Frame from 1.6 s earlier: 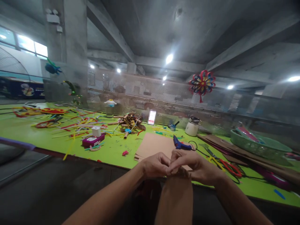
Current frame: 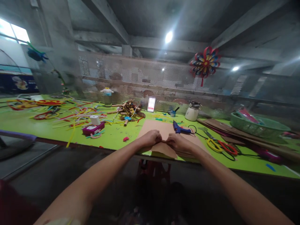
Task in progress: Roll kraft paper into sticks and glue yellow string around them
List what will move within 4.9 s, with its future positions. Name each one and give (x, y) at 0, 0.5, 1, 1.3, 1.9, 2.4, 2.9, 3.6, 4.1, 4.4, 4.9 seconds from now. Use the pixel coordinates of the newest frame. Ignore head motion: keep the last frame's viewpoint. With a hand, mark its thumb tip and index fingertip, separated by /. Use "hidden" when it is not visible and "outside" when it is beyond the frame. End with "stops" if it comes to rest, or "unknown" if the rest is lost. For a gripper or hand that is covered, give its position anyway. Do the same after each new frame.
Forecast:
small kraft paper piece: (164, 149) (163, 152) (165, 151) (164, 155) (162, 157) (161, 152) (162, 154) (165, 153) (164, 153) (161, 155) (177, 182)
left hand: (159, 140)/(161, 141) (160, 143)/(162, 144) (164, 135)/(159, 140) (165, 141)/(161, 143) (163, 143)/(163, 143) (160, 143)/(159, 144) (161, 142)/(160, 142) (160, 140)/(160, 142) (158, 141)/(159, 142) (159, 141)/(159, 141) (164, 155)/(162, 156)
right hand: (171, 144)/(168, 146) (171, 146)/(169, 147) (171, 146)/(168, 144) (171, 145)/(166, 142) (167, 144)/(168, 147) (166, 144)/(168, 146) (162, 142)/(163, 144) (168, 143)/(168, 145) (170, 143)/(167, 144) (170, 139)/(169, 142) (179, 154)/(165, 153)

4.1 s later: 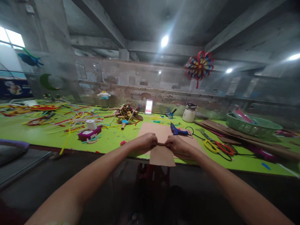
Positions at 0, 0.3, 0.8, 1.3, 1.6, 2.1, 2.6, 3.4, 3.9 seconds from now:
small kraft paper piece: (162, 156) (160, 158) (174, 186) (163, 182) (164, 160) (161, 157) stops
left hand: (157, 144)/(157, 145) (157, 144)/(157, 144) (161, 159)/(160, 159) (171, 152)/(173, 151) (164, 142)/(165, 142) (158, 143)/(159, 144) (156, 145)/(159, 145) (156, 146)/(160, 146) (160, 144)/(159, 144)
right hand: (168, 145)/(165, 147) (167, 142)/(167, 145) (176, 157)/(161, 157) (174, 155)/(172, 155) (167, 145)/(168, 146) (166, 146)/(165, 146) (168, 145)/(167, 148) (171, 149)/(168, 149) (168, 146)/(169, 147)

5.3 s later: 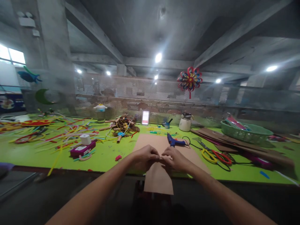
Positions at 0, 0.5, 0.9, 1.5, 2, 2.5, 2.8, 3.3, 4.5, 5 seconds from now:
small kraft paper piece: (158, 178) (159, 178) (163, 172) (163, 170) (162, 171) (160, 178) (159, 169) (160, 154) (158, 170) (160, 168)
left hand: (160, 160)/(160, 161) (155, 160)/(158, 160) (160, 159)/(160, 160) (158, 159)/(158, 159) (155, 160)/(155, 159) (154, 159)/(153, 160) (155, 148)/(152, 148) (163, 151)/(159, 156) (159, 155)/(159, 159) (158, 158)/(159, 158)
right hand: (164, 159)/(163, 160) (161, 160)/(162, 163) (164, 160)/(167, 161) (164, 161)/(165, 163) (168, 161)/(168, 162) (168, 161)/(169, 163) (168, 155)/(170, 160) (155, 162)/(159, 160) (166, 157)/(166, 161) (164, 158)/(162, 159)

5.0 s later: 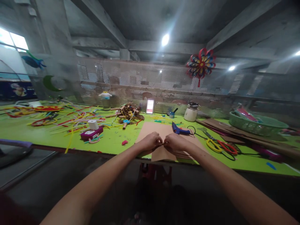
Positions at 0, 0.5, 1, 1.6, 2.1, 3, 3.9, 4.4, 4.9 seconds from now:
small kraft paper piece: (163, 153) (163, 151) (164, 155) (163, 154) (163, 156) (167, 161) (160, 158) (164, 162) (175, 170)
left hand: (162, 144)/(162, 144) (159, 143)/(162, 145) (158, 149)/(165, 146) (166, 139)/(159, 143) (166, 142)/(164, 145) (165, 147)/(165, 147) (158, 142)/(153, 147) (161, 142)/(157, 148) (175, 156)/(174, 160)
right hand: (167, 144)/(166, 145) (170, 145)/(169, 147) (168, 146)/(168, 147) (170, 144)/(169, 145) (169, 142)/(168, 144) (171, 147)/(169, 148) (168, 144)/(172, 149) (176, 146)/(168, 137) (180, 151)/(173, 150)

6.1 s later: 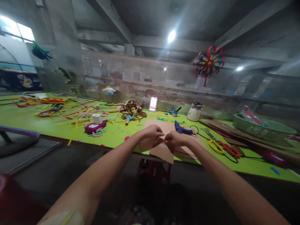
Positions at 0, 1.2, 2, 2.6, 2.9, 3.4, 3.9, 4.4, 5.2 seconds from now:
left hand: (163, 135)/(161, 137) (161, 144)/(163, 145) (163, 142)/(164, 144) (169, 142)/(164, 145) (168, 143)/(165, 146) (167, 144)/(167, 145) (166, 144)/(164, 144) (165, 145)/(160, 145) (160, 142)/(162, 141)
right hand: (167, 143)/(166, 144) (176, 146)/(171, 145) (173, 147)/(172, 148) (174, 145)/(170, 145) (170, 143)/(169, 145) (170, 145)/(170, 146) (169, 146)/(171, 148) (169, 146)/(171, 147) (170, 144)/(164, 137)

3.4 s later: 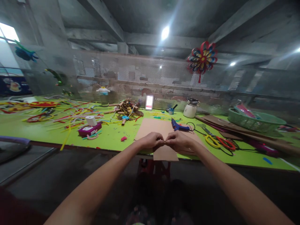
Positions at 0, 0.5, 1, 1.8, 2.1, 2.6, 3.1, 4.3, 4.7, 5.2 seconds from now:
small kraft paper piece: (165, 153) (164, 153) (164, 152) (162, 152) (159, 142) (165, 145) (165, 146) (163, 148) stops
left hand: (164, 142)/(164, 143) (164, 143)/(161, 143) (162, 144)/(158, 144) (157, 141)/(159, 140) (160, 144)/(164, 144) (156, 134)/(155, 131) (153, 141)/(152, 143) (163, 142)/(162, 141) (159, 141)/(161, 141) (160, 144)/(161, 144)
right hand: (167, 143)/(168, 145) (167, 144)/(168, 146) (166, 144)/(169, 145) (167, 143)/(160, 136) (167, 138)/(165, 137) (169, 139)/(170, 141) (168, 139)/(170, 141) (167, 142)/(165, 144) (171, 145)/(168, 146) (172, 145)/(171, 147)

